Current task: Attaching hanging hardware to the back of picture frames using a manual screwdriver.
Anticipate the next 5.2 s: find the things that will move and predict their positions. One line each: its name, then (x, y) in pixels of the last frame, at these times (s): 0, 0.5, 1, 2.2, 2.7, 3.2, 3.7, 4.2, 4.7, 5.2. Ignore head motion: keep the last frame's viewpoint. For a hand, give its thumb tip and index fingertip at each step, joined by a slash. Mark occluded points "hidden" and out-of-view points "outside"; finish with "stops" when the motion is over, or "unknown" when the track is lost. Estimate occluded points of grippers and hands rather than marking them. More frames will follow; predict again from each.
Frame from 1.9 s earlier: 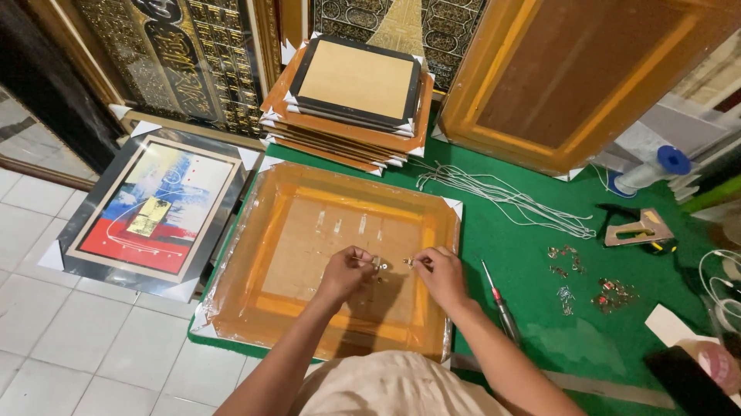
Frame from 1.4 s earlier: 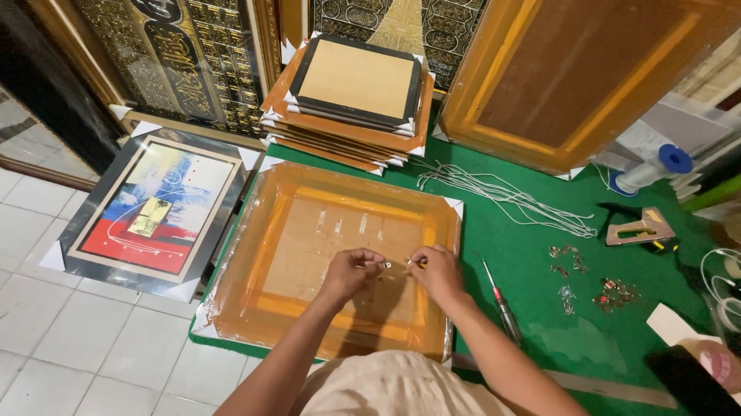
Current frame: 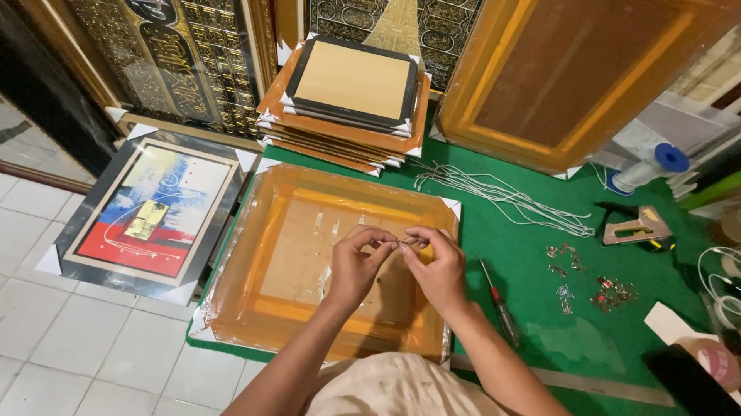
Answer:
small metal D-ring hanger: (401, 242) (403, 242) (401, 246) (380, 250) (393, 243) (398, 247) (393, 248) (373, 246) (375, 245) (382, 243)
left hand: (397, 244)/(395, 237) (398, 245)/(398, 240) (397, 251)/(397, 245) (380, 254)/(378, 254) (385, 251)/(388, 249) (391, 254)/(392, 253) (389, 253)/(390, 253) (372, 253)/(371, 254) (371, 253)/(374, 251) (378, 248)/(380, 248)
right hand: (403, 247)/(407, 232) (406, 243)/(414, 240) (405, 248)/(415, 245) (407, 266)/(410, 269) (405, 244)/(405, 237) (400, 248)/(399, 228) (410, 245)/(408, 235) (410, 259)/(410, 256) (410, 258)/(414, 258) (412, 232)/(403, 217)

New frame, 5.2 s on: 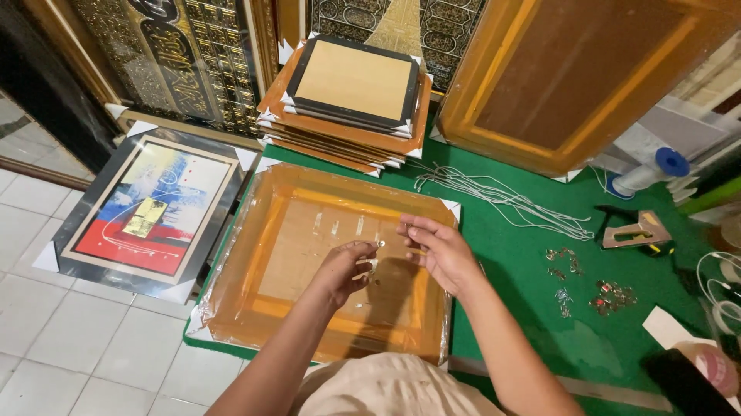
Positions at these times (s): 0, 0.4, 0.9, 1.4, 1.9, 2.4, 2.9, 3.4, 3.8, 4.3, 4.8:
small metal D-ring hanger: (381, 244) (381, 245) (384, 244) (387, 247) (387, 248) (390, 247) (388, 249) (386, 249) (390, 249) (395, 247) (396, 246)
left hand: (377, 249)/(379, 248) (377, 251)/(379, 249) (380, 251)/(382, 249) (381, 252)/(383, 251) (380, 253)/(381, 251) (386, 251)/(386, 251) (389, 252)/(387, 250) (388, 254)/(386, 251) (390, 256)/(389, 255) (390, 251)/(390, 249) (399, 253)/(389, 251)
right hand: (410, 233)/(402, 218) (409, 232)/(402, 219) (403, 238)/(400, 229) (396, 247)/(394, 242) (392, 247)/(387, 245) (391, 248)/(385, 238) (390, 250)/(385, 243) (391, 251)/(386, 244) (394, 251)/(391, 252) stops

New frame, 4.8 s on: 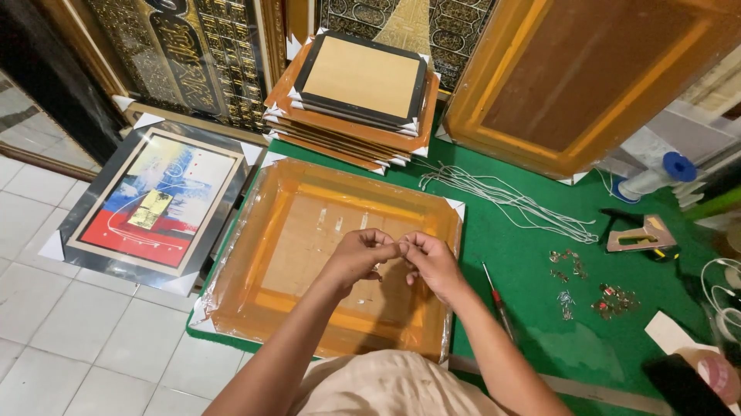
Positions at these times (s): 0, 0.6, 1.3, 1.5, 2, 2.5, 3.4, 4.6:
small metal D-ring hanger: (402, 244) (398, 241) (402, 265) (405, 270) (405, 269) (405, 269) (405, 269) hidden
left hand: (405, 251)/(394, 249) (396, 246)/(391, 247) (371, 263)/(374, 263) (367, 264)/(368, 261) (356, 264)/(356, 262) (360, 272)/(359, 271) (360, 282)/(362, 281) (355, 284)/(360, 278)
right hand: (400, 245)/(399, 250) (401, 241)/(401, 247) (406, 264)/(405, 268) (410, 267)/(411, 266) (419, 259)/(416, 255) (383, 286)/(379, 282) (360, 290)/(359, 281) (361, 287)/(361, 279)

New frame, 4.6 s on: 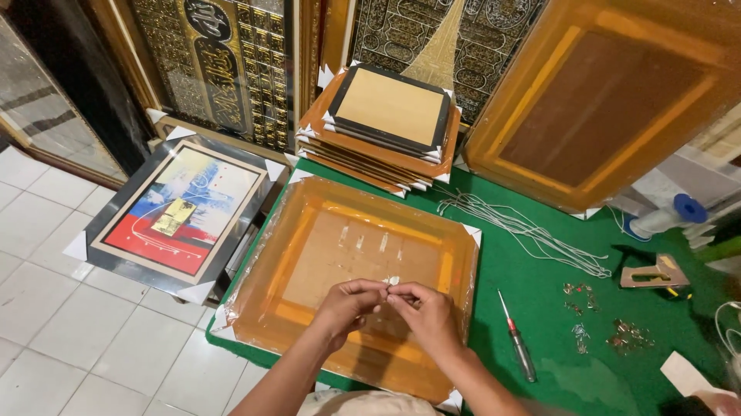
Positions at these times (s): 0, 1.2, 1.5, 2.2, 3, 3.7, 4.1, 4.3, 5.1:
small metal D-ring hanger: (387, 290) (372, 281) (380, 278) (393, 267) (396, 264) (401, 263) (408, 264) (407, 257) (406, 253)
left hand: (382, 296)/(387, 291) (368, 286)/(371, 279) (375, 281)/(377, 274) (390, 270)/(394, 267) (397, 262)/(398, 262) (399, 268)/(401, 260) (404, 270)/(407, 261) (402, 262)/(402, 251) (403, 257)/(403, 248)
right hand: (389, 299)/(389, 292) (393, 293)/(389, 292) (402, 287)/(398, 286) (399, 271)/(397, 264) (401, 267)/(398, 264) (406, 269)/(403, 262) (413, 260)/(408, 263) (419, 254)/(415, 256) (411, 256)/(410, 253)

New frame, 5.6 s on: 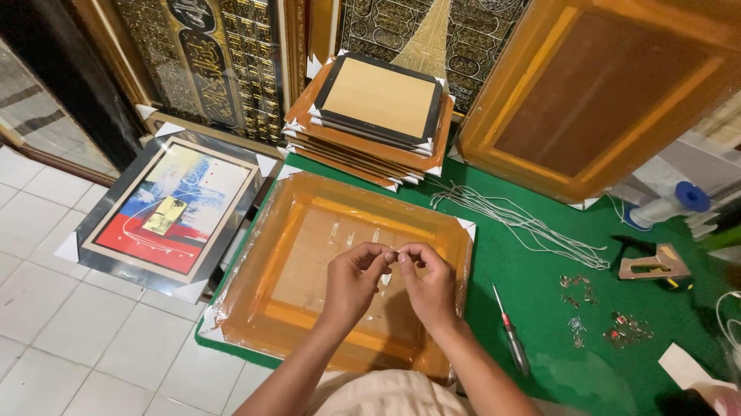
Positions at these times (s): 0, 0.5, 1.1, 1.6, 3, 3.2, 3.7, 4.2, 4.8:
small metal D-ring hanger: (395, 254) (382, 260) (355, 266) (364, 262) (347, 261) (347, 261) (358, 260) (368, 261) (372, 266)
left hand: (391, 255)/(394, 253) (373, 261)/(375, 263) (353, 269)/(353, 272) (360, 267)/(361, 266) (343, 267)/(345, 271) (342, 266)/(344, 271) (350, 264)/(354, 267) (361, 266)/(363, 264) (366, 267)/(367, 271)
right hand: (403, 255)/(399, 255) (391, 258)/(385, 259) (381, 273)/(383, 275) (382, 254)/(379, 256) (376, 285)/(373, 283) (374, 286)/(376, 284) (375, 258)/(379, 250) (378, 262)/(376, 243) (375, 267)/(372, 250)

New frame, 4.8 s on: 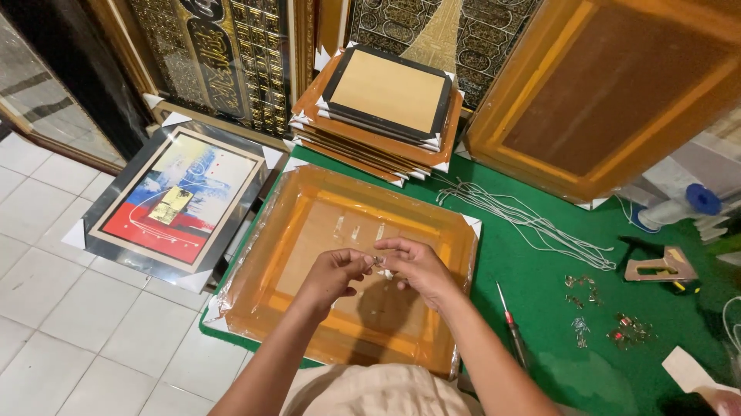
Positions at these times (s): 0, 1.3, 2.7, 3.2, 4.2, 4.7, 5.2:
small metal D-ring hanger: (376, 260) (377, 258) (386, 245) (405, 251) (571, 330) (628, 335) (601, 308)
left hand: (370, 261)/(371, 264) (371, 257)/(371, 260) (376, 246)/(385, 245) (405, 251)/(406, 248) (580, 330)/(571, 328) (565, 336)/(556, 335) (556, 331)/(554, 326)
right hand: (379, 261)/(377, 244) (379, 258)/(373, 262) (398, 247)/(395, 255) (411, 253)/(406, 258) (568, 333)/(561, 330) (604, 341)/(601, 336) (607, 322)/(598, 313)

